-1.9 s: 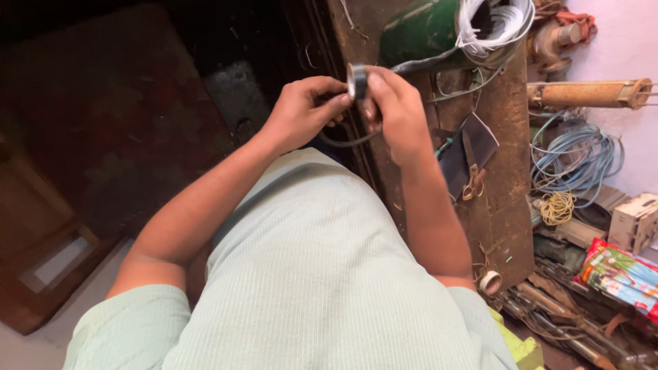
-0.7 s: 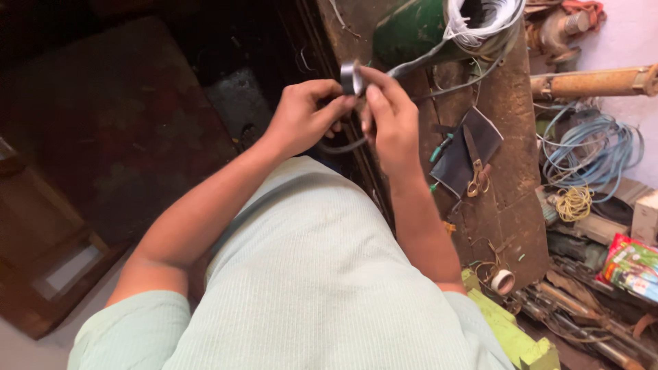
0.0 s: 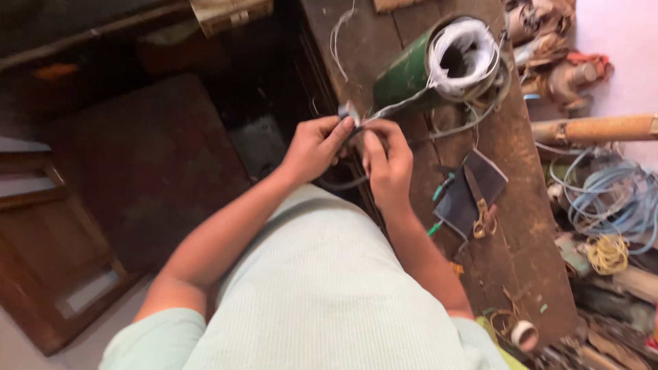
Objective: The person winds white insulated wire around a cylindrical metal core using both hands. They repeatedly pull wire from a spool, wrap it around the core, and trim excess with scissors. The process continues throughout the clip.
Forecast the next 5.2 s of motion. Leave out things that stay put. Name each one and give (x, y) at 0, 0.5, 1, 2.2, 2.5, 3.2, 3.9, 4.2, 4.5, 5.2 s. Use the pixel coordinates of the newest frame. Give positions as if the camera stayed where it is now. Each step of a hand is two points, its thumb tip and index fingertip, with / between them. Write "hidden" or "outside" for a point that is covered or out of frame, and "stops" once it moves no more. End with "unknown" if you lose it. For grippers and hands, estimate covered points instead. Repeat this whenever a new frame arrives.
black electrical tape roll: (349, 113) (332, 123) (325, 130) (334, 103) (333, 137) (336, 129) (343, 131) (327, 102) (329, 110) (354, 103)
black taped cable: (339, 186) (323, 177) (306, 196) (305, 193) (298, 196) (296, 188) (295, 188) (297, 179) (295, 184) (305, 192)
left hand: (356, 123)/(355, 139) (331, 132)/(338, 115) (321, 122)/(318, 150) (334, 125)/(329, 133) (335, 113)/(331, 140) (339, 103)/(339, 126) (340, 102)/(340, 123) (329, 103)/(322, 117) (330, 107)/(325, 118) (342, 115)/(325, 123)
right hand: (370, 132)/(366, 125) (353, 122)/(330, 117) (335, 143)/(333, 137) (358, 130)/(347, 111) (334, 146)/(335, 140) (352, 133)/(341, 129) (346, 135)/(346, 119) (355, 129)/(352, 128) (336, 133)/(333, 118) (365, 136)/(370, 120)

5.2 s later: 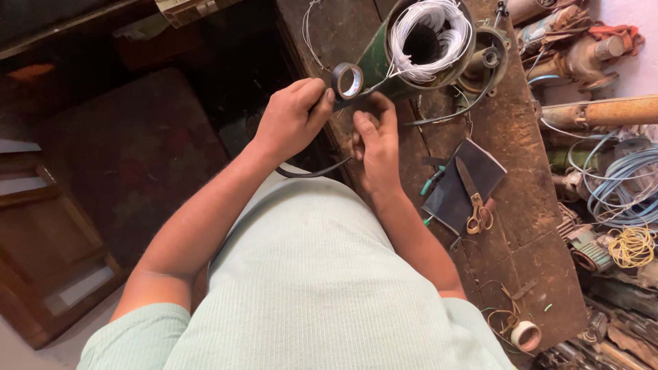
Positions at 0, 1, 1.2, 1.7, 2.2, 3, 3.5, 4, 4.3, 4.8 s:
black electrical tape roll: (347, 80) (348, 82) (357, 87) (346, 80) (357, 71) (348, 71) (358, 74) (349, 64) (359, 88) (359, 64)
black taped cable: (298, 175) (298, 167) (299, 171) (294, 169) (298, 170) (302, 174) (301, 164) (301, 170) (306, 151) (307, 171)
left hand: (335, 94)/(318, 103) (337, 101)/(336, 82) (342, 96)/(335, 88) (337, 84)/(320, 87) (350, 87)/(331, 92) (358, 72)/(331, 90) (346, 89)/(344, 75) (366, 73)/(342, 84) (361, 78)/(344, 71) (366, 65)/(346, 79)
right hand: (361, 116)/(367, 99) (378, 76)/(347, 79) (378, 99)/(367, 92) (335, 101)/(339, 81) (369, 97)/(366, 81) (371, 97)/(371, 87) (389, 68)/(359, 73) (377, 88)/(373, 77) (367, 82)/(367, 87) (378, 82)/(375, 73)

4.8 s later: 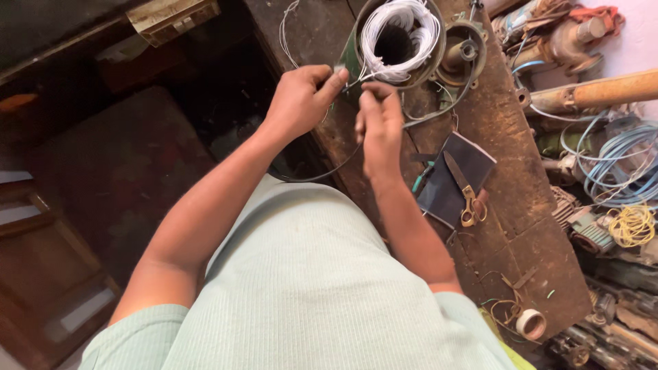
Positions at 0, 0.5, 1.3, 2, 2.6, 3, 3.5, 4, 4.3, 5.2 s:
black electrical tape roll: (340, 72) (392, 45) (340, 56) (263, 189) hidden hidden hidden hidden hidden hidden
black taped cable: (298, 180) (294, 173) (297, 169) (320, 99) (284, 158) (293, 172) (301, 199) (358, 240) (491, 267) (516, 195)
left hand: (348, 72)/(329, 87) (339, 92)/(337, 81) (332, 75)/(325, 61) (338, 97)/(328, 90) (283, 166)/(282, 152) (286, 179)/(296, 170) (286, 203)/(292, 192) (396, 177)/(417, 170) (405, 167)/(415, 154) (380, 140)/(399, 131)
right hand: (360, 88)/(357, 79) (439, 59)/(413, 81) (330, 72)/(323, 63) (405, 195)/(382, 177) (477, 138)/(480, 129) (453, 175)/(454, 166) (320, 199)/(315, 186) (376, 202)/(380, 201) (478, 194)/(495, 191) (467, 130)/(478, 119)

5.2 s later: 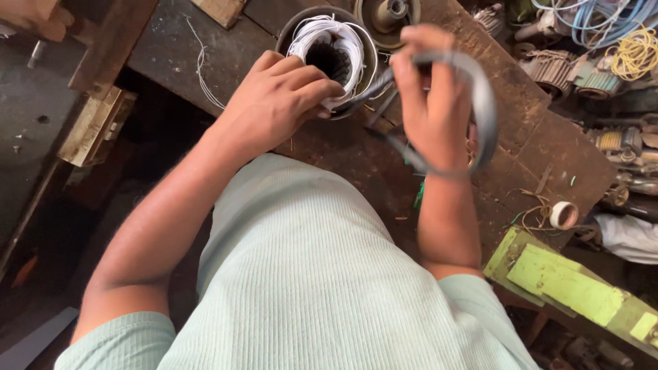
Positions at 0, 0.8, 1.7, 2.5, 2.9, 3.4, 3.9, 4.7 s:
black taped cable: (485, 108) (454, 220) (396, 261) (378, 266) (380, 264) (378, 271) (386, 271) (377, 264)
left hand: (324, 112)/(338, 92) (359, 58)/(354, 43) (378, 103)/(393, 93) (359, 129)/(372, 114) (352, 127)/(395, 104) (356, 132)/(371, 120) (358, 127)/(373, 118) (344, 176)/(340, 146)
right hand: (405, 59)/(411, 42) (422, 161)/(432, 152) (353, 172)/(382, 146) (342, 184)/(385, 156) (348, 177)/(388, 150) (343, 186)/(381, 153) (355, 180)/(383, 146) (368, 245)/(375, 236)

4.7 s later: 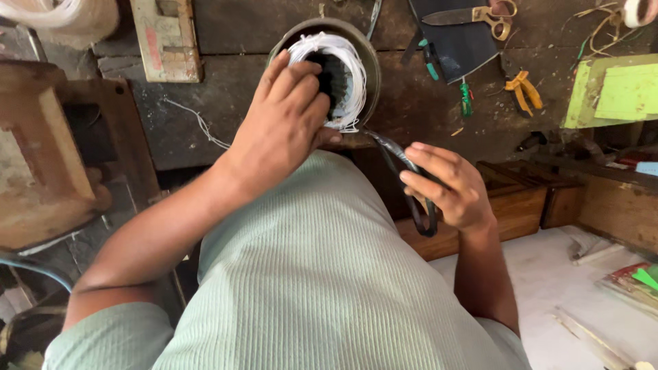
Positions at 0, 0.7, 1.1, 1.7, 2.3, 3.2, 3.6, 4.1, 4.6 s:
black taped cable: (422, 195) outside outside outside (197, 62) (193, 79) (184, 77) (214, 35) (214, 35)
left hand: (340, 136)/(318, 108) (316, 111)/(322, 91) (307, 98)/(294, 60) outside/(189, 28) (246, 106)/(200, 89) (244, 102)/(206, 70) (284, 101)/(270, 98) (278, 110)/(271, 101) (285, 120)/(276, 115)
right hand: (403, 181)/(405, 171) (352, 2)/(355, 4) outside (224, 4)/outside (223, 29)/(217, 27) (305, 94)/(297, 76) (310, 75)/(287, 60) (297, 108)/(292, 75) (313, 114)/(295, 84)

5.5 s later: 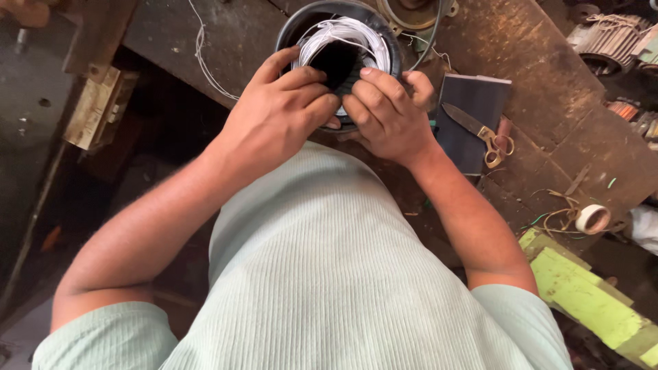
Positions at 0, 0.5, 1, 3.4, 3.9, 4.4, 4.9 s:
black taped cable: (327, 7) (399, 23) (418, 51) outside stops
translucent plastic strip: hidden hidden hidden hidden (340, 138) (352, 145) (395, 169)
left hand: (331, 120)/(328, 105) (333, 27)/outside (363, 55)/(354, 15) unknown
right hand: (334, 132)/(347, 98) (342, 121)/(353, 83) (325, 128)/(362, 87) (377, 176)/(368, 171) (578, 168)/(588, 155) unknown

